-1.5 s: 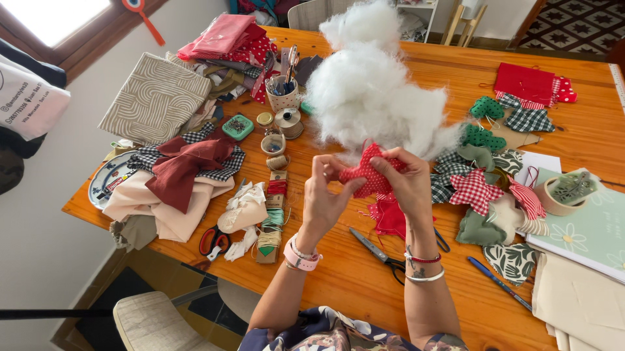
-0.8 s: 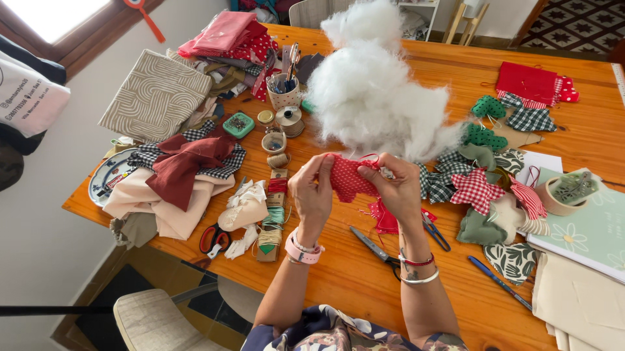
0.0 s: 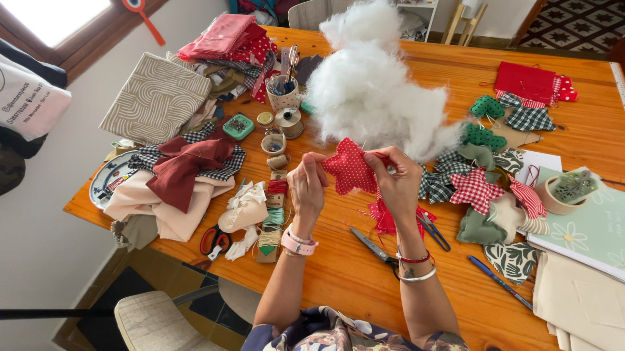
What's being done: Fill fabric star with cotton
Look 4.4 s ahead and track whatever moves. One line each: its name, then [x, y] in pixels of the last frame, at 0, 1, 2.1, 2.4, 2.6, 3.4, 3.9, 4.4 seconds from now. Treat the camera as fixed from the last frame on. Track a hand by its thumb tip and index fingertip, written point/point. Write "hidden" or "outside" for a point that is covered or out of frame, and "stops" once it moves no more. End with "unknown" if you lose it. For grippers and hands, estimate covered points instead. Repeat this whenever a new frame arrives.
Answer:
stuffed red star with tiny white dots: [351, 167] [448, 187] [474, 207] stops
flat plain red fabric star: [385, 218] [385, 218] [359, 191] [362, 192] [360, 171] [318, 163] [331, 167] [331, 184]
black-handled scissors: [381, 254] [381, 254] [381, 254] [381, 254] [381, 254] [410, 260] [424, 241] [424, 241]
left hand: [312, 155]/[332, 167] [381, 204]/[382, 195] [352, 177]/[345, 162] [353, 195]/[333, 150] [352, 190]/[339, 153] [309, 161]/[316, 164] [323, 162]/[336, 163] [284, 161]/[297, 184]
right hand: [362, 155]/[363, 158] [464, 178]/[451, 178] [370, 189]/[368, 189] [373, 176]/[373, 179] [362, 187]/[362, 186] [352, 239]/[342, 218] [365, 192]/[378, 165] [356, 170]/[362, 168]

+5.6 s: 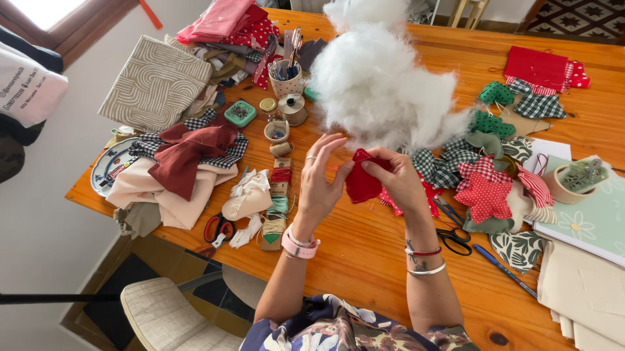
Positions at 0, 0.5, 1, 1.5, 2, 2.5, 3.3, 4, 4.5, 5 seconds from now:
flat plain red fabric star: [362, 178] [363, 177] [342, 164] [348, 171] [353, 166] [352, 169] [352, 169] [354, 182] [346, 174] [345, 174]
dark blue thread snips: [450, 212] [450, 212] [443, 199] [441, 195] [372, 177] [359, 167] [407, 146] [381, 157] [382, 153] [364, 161]
left hand: [353, 161]/[346, 140] [358, 161]/[350, 149] [346, 159]/[344, 157] [339, 160]/[348, 167] [356, 171]/[350, 144] [359, 180]/[355, 146] [350, 177]/[340, 145] [349, 163]/[356, 156] [332, 159]/[340, 158] [327, 161]/[333, 157]
right hand: [357, 166]/[357, 159] [356, 164]/[356, 160] [431, 180]/[433, 177] [452, 209]/[454, 206] [370, 190]/[384, 176] [359, 178]/[369, 172] [397, 142]/[396, 143] [364, 164]/[369, 162] [367, 164]/[383, 147] [363, 171]/[374, 165]

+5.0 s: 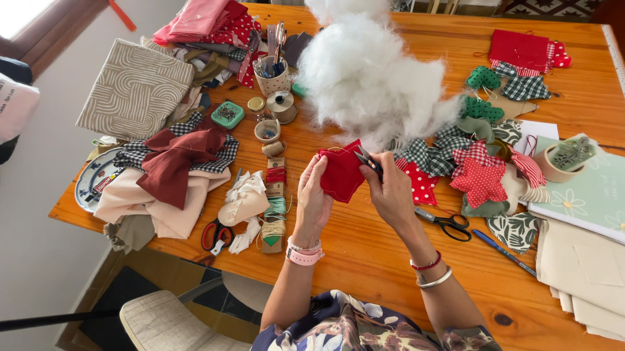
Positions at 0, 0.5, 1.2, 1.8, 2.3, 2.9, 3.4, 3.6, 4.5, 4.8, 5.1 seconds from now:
dark blue thread snips: [369, 161] [369, 159] [367, 158] [366, 157] [379, 161] [392, 157] [387, 165] [382, 170] [362, 171] stops
left hand: [323, 159]/[329, 155] [326, 158]/[333, 156] [323, 158]/[333, 157] [324, 160]/[334, 159] [318, 160]/[328, 158] [328, 160]/[337, 154] [331, 164]/[337, 170] stops
right hand: [361, 167]/[371, 160] [363, 162]/[369, 157] [360, 162]/[366, 157] [359, 161]/[366, 156] [358, 162]/[373, 152] [367, 156]/[370, 143] [361, 168]/[363, 171] [366, 182]/[368, 166] [361, 175]/[357, 162] [363, 174]/[358, 162] [359, 175]/[356, 167]

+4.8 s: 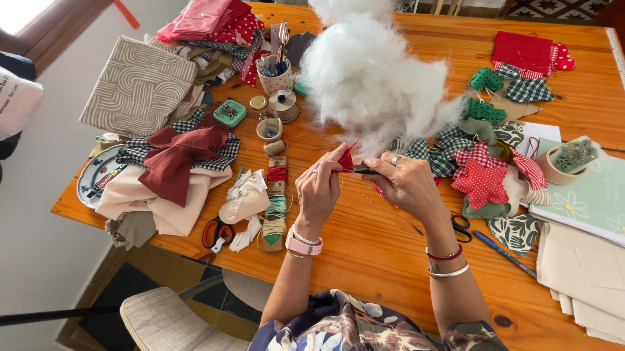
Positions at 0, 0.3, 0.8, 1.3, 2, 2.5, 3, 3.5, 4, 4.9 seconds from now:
flat plain red fabric star: [346, 159] [346, 158] [344, 160] [343, 161] [341, 169] [341, 162] [337, 159] [342, 160] [334, 160] [358, 178]
dark blue thread snips: [363, 170] [359, 170] [359, 169] [349, 171] [363, 171] [376, 180] [368, 171] [354, 171] [377, 182] [439, 199]
left hand: [334, 163]/[341, 172] [335, 163]/[341, 170] [333, 164]/[334, 149] [330, 166]/[333, 149] [341, 166]/[334, 150] [336, 163]/[335, 150] [331, 160]/[334, 150] [333, 161]/[338, 150] [324, 154]/[324, 149] [347, 169]/[333, 141]
right hand: [365, 174]/[361, 161] [361, 174]/[358, 166] [355, 179]/[358, 168] [351, 177]/[352, 176] [341, 183]/[343, 154] [358, 182]/[357, 163] [356, 177]/[359, 162] [355, 176]/[355, 168] [379, 188]/[378, 171] [355, 168]/[354, 168]

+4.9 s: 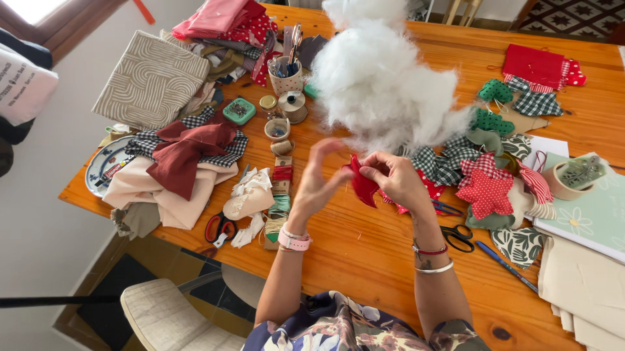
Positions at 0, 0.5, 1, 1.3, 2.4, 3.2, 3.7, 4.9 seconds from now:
flat plain red fabric star: [363, 182] [358, 177] [345, 172] [354, 170] [360, 172] [362, 173] [361, 164] [367, 167]
left hand: [354, 172]/[341, 144] [354, 164]/[350, 154] [348, 158]/[342, 150] [349, 156]/[351, 150] [356, 161]/[354, 158] [357, 161]/[357, 161] [341, 233]/[336, 245] unknown
right hand: [361, 172]/[361, 172] [358, 166]/[363, 151] [356, 159]/[361, 156] [359, 161]/[359, 153] [361, 164]/[356, 157] [359, 163]/[358, 158] [367, 160]/[365, 155] [373, 159]/[371, 155]

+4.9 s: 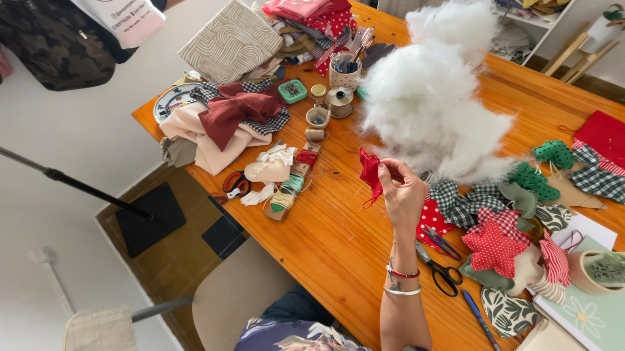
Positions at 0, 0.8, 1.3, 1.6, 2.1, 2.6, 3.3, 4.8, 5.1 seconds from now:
flat plain red fabric star: [370, 173] [371, 160] [329, 147] [329, 138] [370, 140] [370, 141] [369, 135] [362, 127] [361, 113]
dark blue thread snips: [441, 243] [441, 243] [441, 243] [441, 243] [441, 243] [441, 243] [441, 243] [440, 226] [374, 159]
cardboard card wound with colored threads: [294, 181] [278, 151] [265, 156] stops
red-handled scissors: [236, 183] [231, 173] [224, 164] stops
small bundle of cream and white fabric scraps: [270, 165] [248, 146] [244, 135] stops
flat red star with large polka dots: [432, 220] [432, 220] [432, 220] [374, 195] [410, 205] stops
right hand: [379, 167]/[378, 163] [380, 160]/[379, 155] [340, 140]/[339, 136] [341, 133]/[340, 129] [375, 137]/[375, 134] [373, 136]/[374, 132] [370, 133]/[376, 132] [449, 243]/[455, 237] [378, 174]/[387, 150]

